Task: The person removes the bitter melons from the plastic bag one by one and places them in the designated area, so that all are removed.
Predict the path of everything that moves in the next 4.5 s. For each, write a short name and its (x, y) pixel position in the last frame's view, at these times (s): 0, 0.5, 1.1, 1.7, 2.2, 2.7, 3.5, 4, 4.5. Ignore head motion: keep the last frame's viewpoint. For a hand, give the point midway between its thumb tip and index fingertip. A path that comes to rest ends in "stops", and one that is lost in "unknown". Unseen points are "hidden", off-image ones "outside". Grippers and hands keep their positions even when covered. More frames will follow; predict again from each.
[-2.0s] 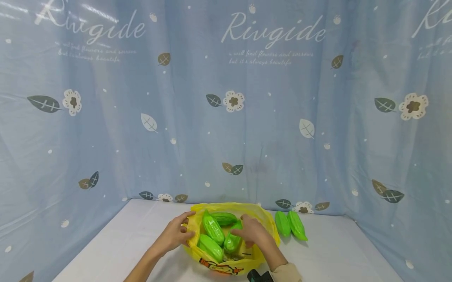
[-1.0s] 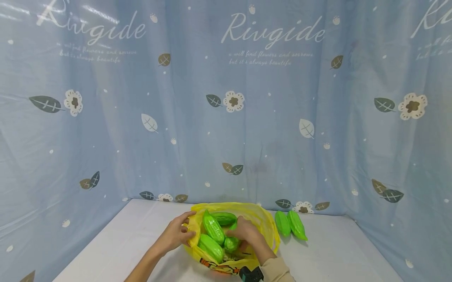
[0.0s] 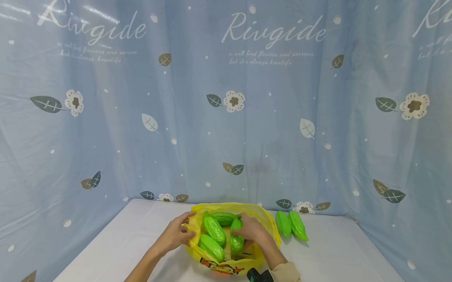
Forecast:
green bitter melon: (237, 235) (243, 232) (248, 233) (257, 232) (271, 230) (291, 229) (309, 229) (314, 227) (315, 224)
right hand: (233, 228) (239, 224) (244, 225) (253, 224) (268, 223) (288, 222) (306, 222) (312, 220) (314, 220)

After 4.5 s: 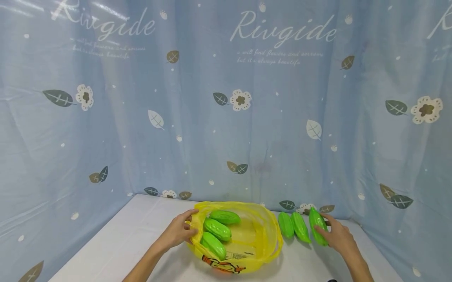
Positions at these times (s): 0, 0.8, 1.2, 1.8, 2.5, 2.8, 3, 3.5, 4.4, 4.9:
right hand: (318, 222) (316, 225) (314, 226) (313, 225) (317, 225) (317, 227) (317, 227) (317, 225) (299, 217) (287, 218)

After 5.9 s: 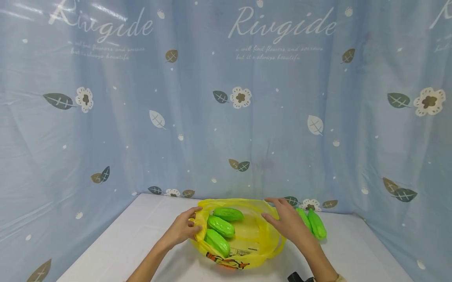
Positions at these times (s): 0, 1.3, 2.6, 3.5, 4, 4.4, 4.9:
right hand: (263, 210) (231, 227) (211, 240) stops

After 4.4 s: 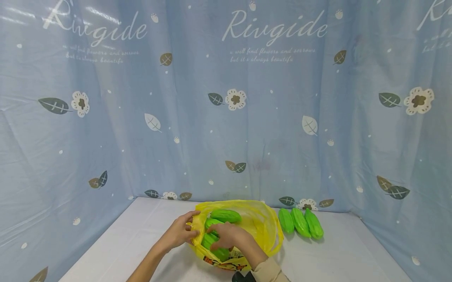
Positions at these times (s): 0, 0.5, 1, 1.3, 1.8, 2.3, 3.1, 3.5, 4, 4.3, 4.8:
green bitter melon: (215, 247) (217, 246) (223, 244) (227, 243) (235, 242) (242, 239) (261, 237) (268, 236) (282, 236) (287, 236) (294, 237)
right hand: (206, 245) (208, 244) (214, 241) (219, 240) (226, 237) (235, 235) (255, 231) (262, 230) (276, 230) (282, 230) (289, 229)

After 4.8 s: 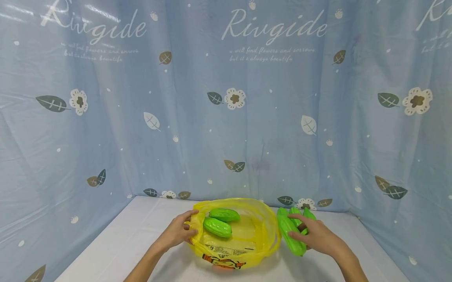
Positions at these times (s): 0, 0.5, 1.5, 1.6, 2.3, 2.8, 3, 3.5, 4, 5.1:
green bitter melon: (292, 236) (295, 236) (295, 244) (295, 244) (296, 252) (295, 251) (291, 255) (292, 255) (291, 249) (290, 247)
right hand: (288, 228) (291, 228) (291, 236) (291, 237) (290, 244) (290, 244) (290, 243) (286, 246) (286, 240) (287, 238)

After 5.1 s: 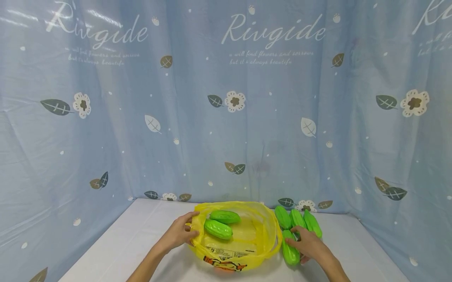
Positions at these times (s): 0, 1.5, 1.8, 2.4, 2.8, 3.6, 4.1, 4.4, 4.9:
right hand: (288, 240) (285, 231) (284, 230) (274, 229) (266, 223) (246, 219) (238, 224) (234, 228) (227, 228)

